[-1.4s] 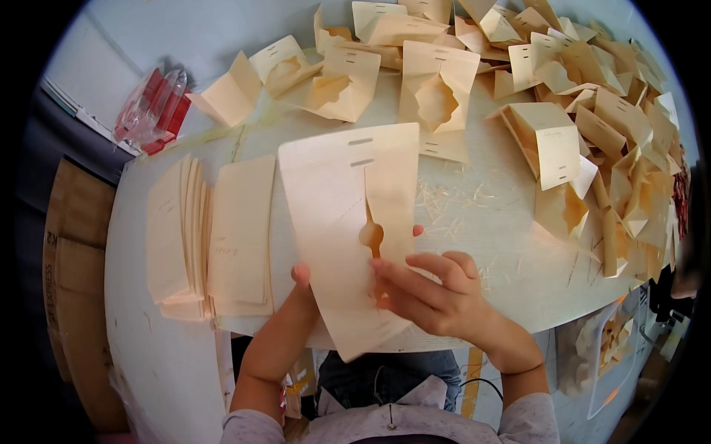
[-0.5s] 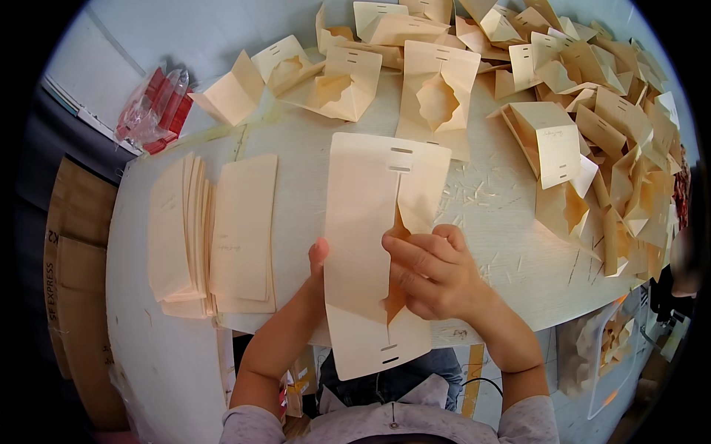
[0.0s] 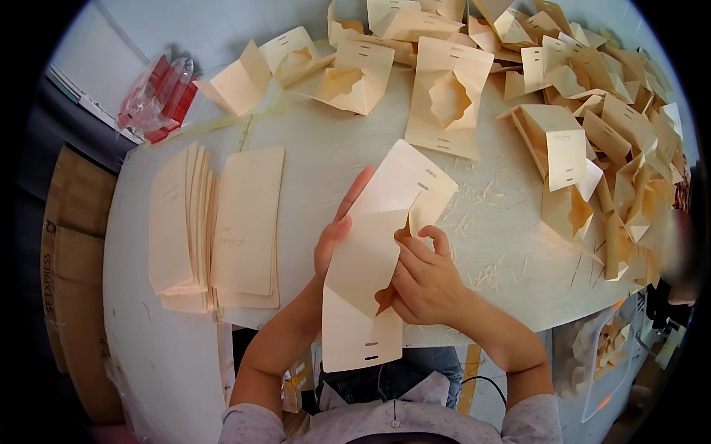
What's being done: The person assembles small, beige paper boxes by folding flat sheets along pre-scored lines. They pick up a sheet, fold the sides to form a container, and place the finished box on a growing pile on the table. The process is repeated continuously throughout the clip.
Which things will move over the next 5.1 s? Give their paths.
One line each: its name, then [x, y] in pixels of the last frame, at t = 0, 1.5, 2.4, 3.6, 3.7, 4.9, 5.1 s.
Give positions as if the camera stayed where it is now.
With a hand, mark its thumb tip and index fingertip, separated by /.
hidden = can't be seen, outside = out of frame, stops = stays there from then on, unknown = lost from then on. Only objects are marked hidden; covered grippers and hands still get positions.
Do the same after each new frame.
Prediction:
beige die-cut paper box sheet: [375, 258] [392, 265] [398, 269] [415, 270] [414, 269] [415, 198] [423, 201]
left hand: [349, 214]/[370, 171] [372, 217]/[408, 215] [355, 214]/[395, 194] [420, 303]/[412, 232] [418, 301]/[408, 230] [352, 222]/[351, 171] [376, 217]/[375, 191]
right hand: [392, 287]/[391, 266] [387, 299]/[384, 278] [372, 320]/[370, 278] [400, 281]/[413, 235] [404, 279]/[416, 236] [443, 223]/[451, 207] [456, 206]/[458, 202]

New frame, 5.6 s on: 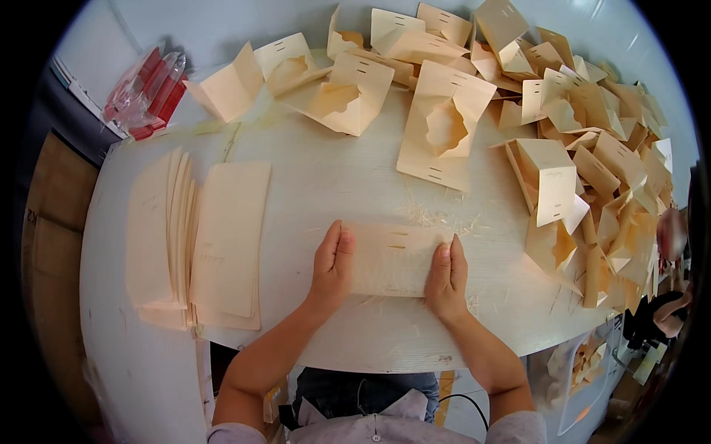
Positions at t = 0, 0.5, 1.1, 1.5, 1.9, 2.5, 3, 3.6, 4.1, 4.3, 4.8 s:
beige die-cut paper box sheet: [393, 261] [390, 263] [585, 88] [607, 87] stops
beige die-cut paper box sheet: [150, 228] [150, 228] [150, 228] [150, 228] [150, 228] [157, 247] [143, 262] [389, 223] [380, 292] [375, 303] [365, 304]
left hand: [348, 231]/[350, 244] [341, 244]/[346, 247] [347, 223]/[350, 201] [345, 260]/[336, 233] [174, 274]/[133, 250] [164, 287]/[154, 266] [112, 273]/[113, 253] [373, 251]/[375, 223] [374, 303]/[381, 273] [369, 312]/[376, 291] [360, 315]/[367, 292]
right hand: [442, 243]/[434, 252] [437, 246]/[432, 242] [577, 136]/[608, 135] [512, 267]/[535, 241] [534, 278]/[539, 267] [508, 306]/[512, 301] [501, 309]/[505, 304] [422, 245]/[435, 193] [451, 241]/[454, 220] [437, 259]/[439, 227] [429, 271]/[428, 230]

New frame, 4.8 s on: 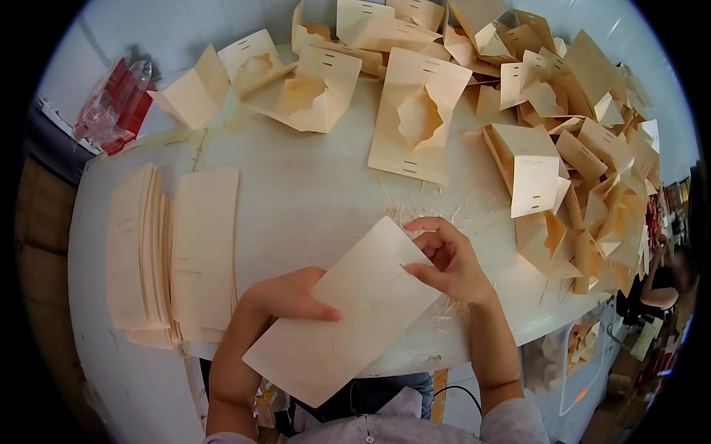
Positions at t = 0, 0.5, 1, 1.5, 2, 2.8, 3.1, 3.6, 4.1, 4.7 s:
beige die-cut paper box sheet: [347, 311] [348, 305] [350, 305] [349, 305] [348, 306] [351, 304] [355, 305] [359, 290] [314, 194] [322, 204]
left hand: [343, 322]/[349, 296] [342, 314]/[350, 290] [345, 307]/[355, 286] [346, 310]/[357, 285] [350, 312]/[358, 289] [346, 316]/[355, 289] [345, 318]/[356, 288] [340, 300]/[348, 259] [301, 231]/[303, 203] [322, 236]/[323, 215]
right hand: [411, 272]/[407, 229] [410, 274]/[409, 225] [408, 258]/[407, 230] [406, 257]/[401, 237] [412, 250]/[412, 248] [421, 252]/[422, 219] [436, 247]/[426, 222] [480, 227]/[445, 204] [401, 261]/[403, 238] [406, 259]/[414, 217]

